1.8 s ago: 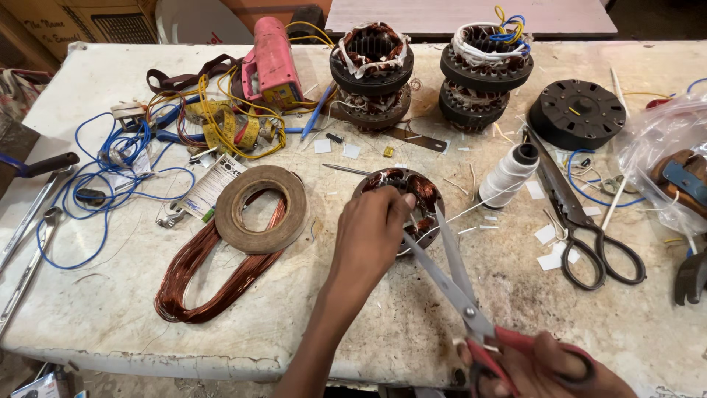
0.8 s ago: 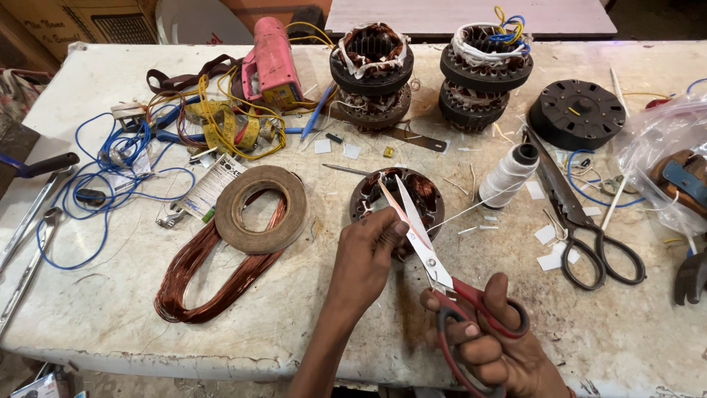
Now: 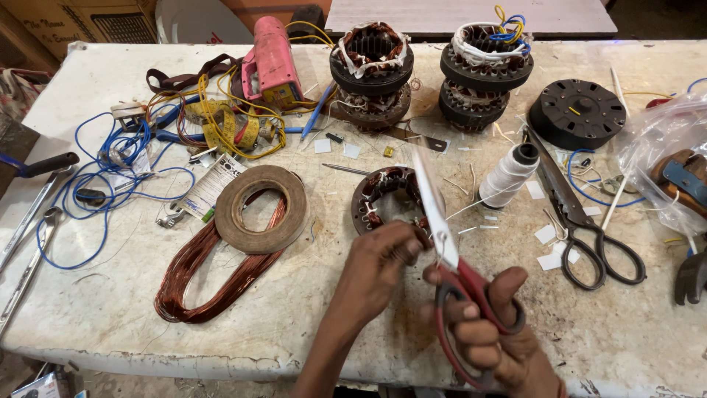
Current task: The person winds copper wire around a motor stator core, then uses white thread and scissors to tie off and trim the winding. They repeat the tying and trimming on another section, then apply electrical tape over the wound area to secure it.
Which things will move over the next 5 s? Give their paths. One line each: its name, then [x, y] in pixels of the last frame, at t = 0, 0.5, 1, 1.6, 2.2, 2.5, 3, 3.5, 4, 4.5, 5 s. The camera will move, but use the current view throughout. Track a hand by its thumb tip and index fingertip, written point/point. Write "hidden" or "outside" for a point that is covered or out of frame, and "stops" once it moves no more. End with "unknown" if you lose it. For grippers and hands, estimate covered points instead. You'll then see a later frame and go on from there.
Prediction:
red-handled scissors: [447, 250] [627, 183] [616, 194] stops
length of white thread: [451, 217] [422, 234] [483, 243] [446, 240] [457, 205] [464, 215] [497, 210] [455, 217] [435, 234] [464, 220] [424, 244]
left hand: [417, 238]/[422, 256] [386, 197]/[396, 218] [481, 226]/[474, 243] [433, 199]/[422, 236] [449, 204]/[444, 223] [452, 220]/[417, 194] [434, 251]/[416, 234] [406, 242]/[383, 211] [413, 227]/[415, 211] [415, 232]/[413, 226] [414, 223]/[415, 227]
right hand: [521, 271]/[436, 279] [611, 234]/[642, 200] [493, 257]/[492, 217] [615, 179]/[646, 162] [458, 208]/[451, 208] [482, 199]/[477, 200] [528, 183]/[527, 185] [451, 222]/[450, 212] [441, 242]/[439, 219] [440, 253]/[444, 248] [432, 251]/[433, 244]

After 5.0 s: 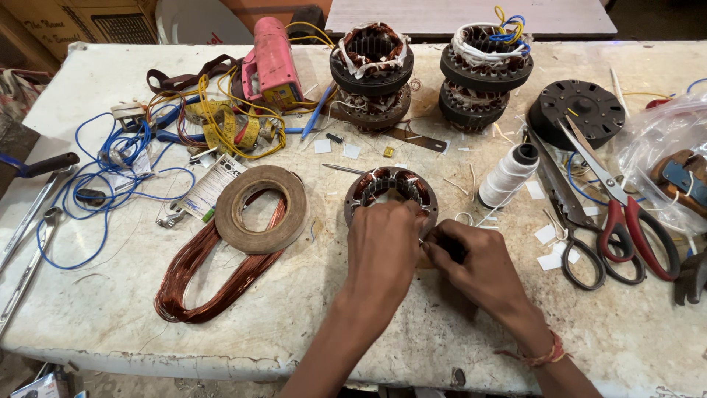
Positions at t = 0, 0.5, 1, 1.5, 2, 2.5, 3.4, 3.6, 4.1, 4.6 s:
spool of white thread: [507, 177] [507, 177] [507, 177] [509, 180] [497, 315] [453, 333] [530, 165] stops
length of white thread: [424, 242] [415, 229] [429, 235] [455, 240] [470, 209] [385, 323] [415, 296] stops
left hand: [414, 221]/[415, 225] [399, 217]/[415, 210] [387, 217]/[400, 220] [403, 205]/[406, 207] [398, 197]/[400, 203] [382, 177]/[384, 183] [408, 165]/[408, 163] [397, 171]/[395, 167] [416, 191]/[404, 193] [406, 187]/[404, 185]
right hand: [432, 250]/[433, 242] [423, 235]/[426, 230] [441, 245]/[445, 245] [508, 200]/[513, 191] [551, 132]/[547, 130] [448, 365]/[425, 337] [419, 181]/[406, 144] [411, 178]/[402, 164] [422, 169]/[421, 167] [427, 206]/[422, 200]

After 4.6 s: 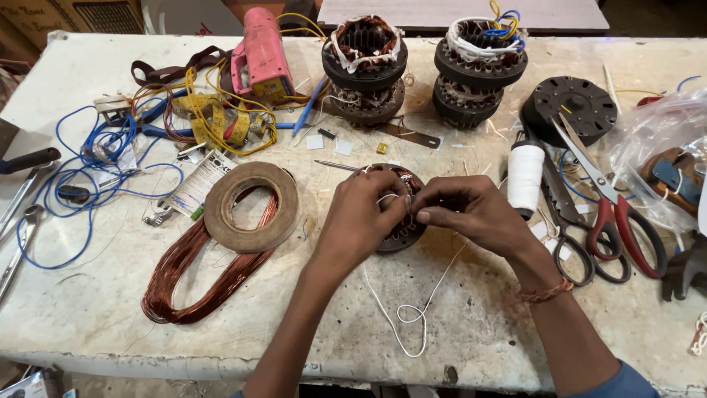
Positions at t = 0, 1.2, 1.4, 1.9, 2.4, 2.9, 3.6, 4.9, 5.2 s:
left hand: [400, 201]/[398, 197] [388, 207]/[401, 191] [407, 203]/[402, 194] [383, 207]/[377, 209] [401, 194]/[384, 210] [427, 210]/[427, 208] [410, 209]/[417, 208] [399, 211]/[391, 224] [405, 200]/[392, 197]
right hand: [421, 220]/[416, 213] [413, 205]/[409, 192] [417, 205]/[410, 194] [442, 221]/[440, 224] [419, 218]/[418, 234] [427, 195]/[419, 194] [421, 192]/[410, 188] [577, 211]/[605, 189] [603, 227]/[615, 208]

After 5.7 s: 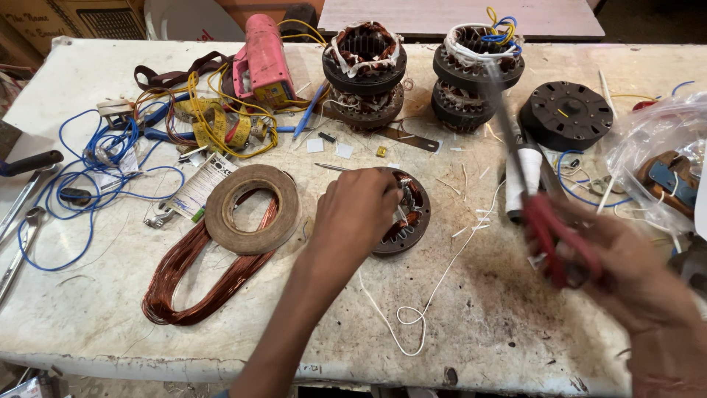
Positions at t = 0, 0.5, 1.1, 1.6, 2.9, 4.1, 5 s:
red-handled scissors: [530, 197] [475, 305] [433, 281] [430, 272] [421, 268] [590, 164] [591, 166]
length of white thread: [410, 316] [410, 316] [407, 316] [407, 317] [405, 317] [409, 317] [507, 261]
left hand: [397, 193]/[391, 194] [406, 186]/[395, 190] [394, 206]/[390, 214] [389, 207]/[384, 216] [386, 222]/[381, 235] [406, 184]/[414, 202] [329, 135]/[298, 123]
right hand: [558, 247]/[537, 205] [542, 312]/[466, 338] [502, 288]/[430, 319] [495, 277]/[422, 307] [495, 275]/[406, 295] [564, 209]/[589, 182] [659, 87]/[661, 59]

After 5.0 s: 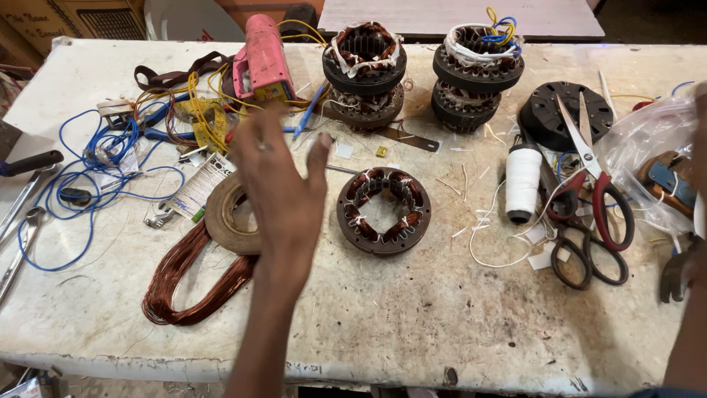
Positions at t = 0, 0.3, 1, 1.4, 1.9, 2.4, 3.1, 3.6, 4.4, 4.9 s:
left hand: [330, 135]/[298, 122] [411, 248]/[387, 210] [386, 244]/[385, 233] [397, 244]/[391, 236] [395, 241]/[396, 219] [399, 235]/[395, 217] [393, 233]/[392, 225] [392, 251]/[396, 219] [418, 234]/[402, 232] [374, 166]/[359, 165]
right hand: [659, 87]/[661, 58] [425, 231]/[414, 201] [410, 242]/[402, 217] [409, 244]/[403, 215] [408, 241]/[403, 213] [408, 243]/[403, 216] [409, 251]/[401, 214] [418, 247]/[404, 211] [420, 229]/[410, 217] [413, 194]/[418, 172]

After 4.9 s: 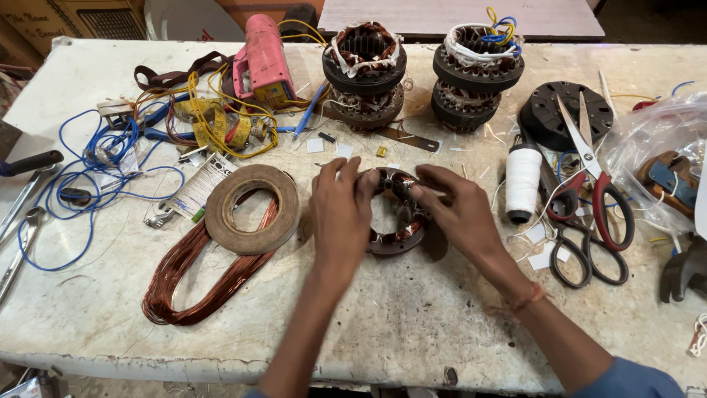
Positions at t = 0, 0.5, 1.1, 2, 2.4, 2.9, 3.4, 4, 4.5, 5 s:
small copper-wound stator ring: [386, 211] [386, 211] [386, 211] [384, 211] [384, 211] [384, 210] [379, 186] [410, 197] [410, 199] [388, 201]
left hand: [374, 166]/[359, 164] [366, 161]/[363, 173] [372, 160]/[367, 178] [366, 261]/[373, 222] [356, 241]/[369, 225] [384, 249]/[393, 225] [384, 199]/[373, 178] [431, 226]/[392, 187] [420, 233]/[401, 206] [368, 209]/[370, 193]
right hand: [413, 193]/[418, 172] [415, 175]/[411, 161] [408, 172]/[405, 158] [411, 184]/[416, 164] [413, 184]/[418, 165] [437, 174]/[433, 166] [485, 167]/[494, 156] [416, 212]/[417, 208] [413, 222]/[433, 236] [422, 193]/[423, 175]

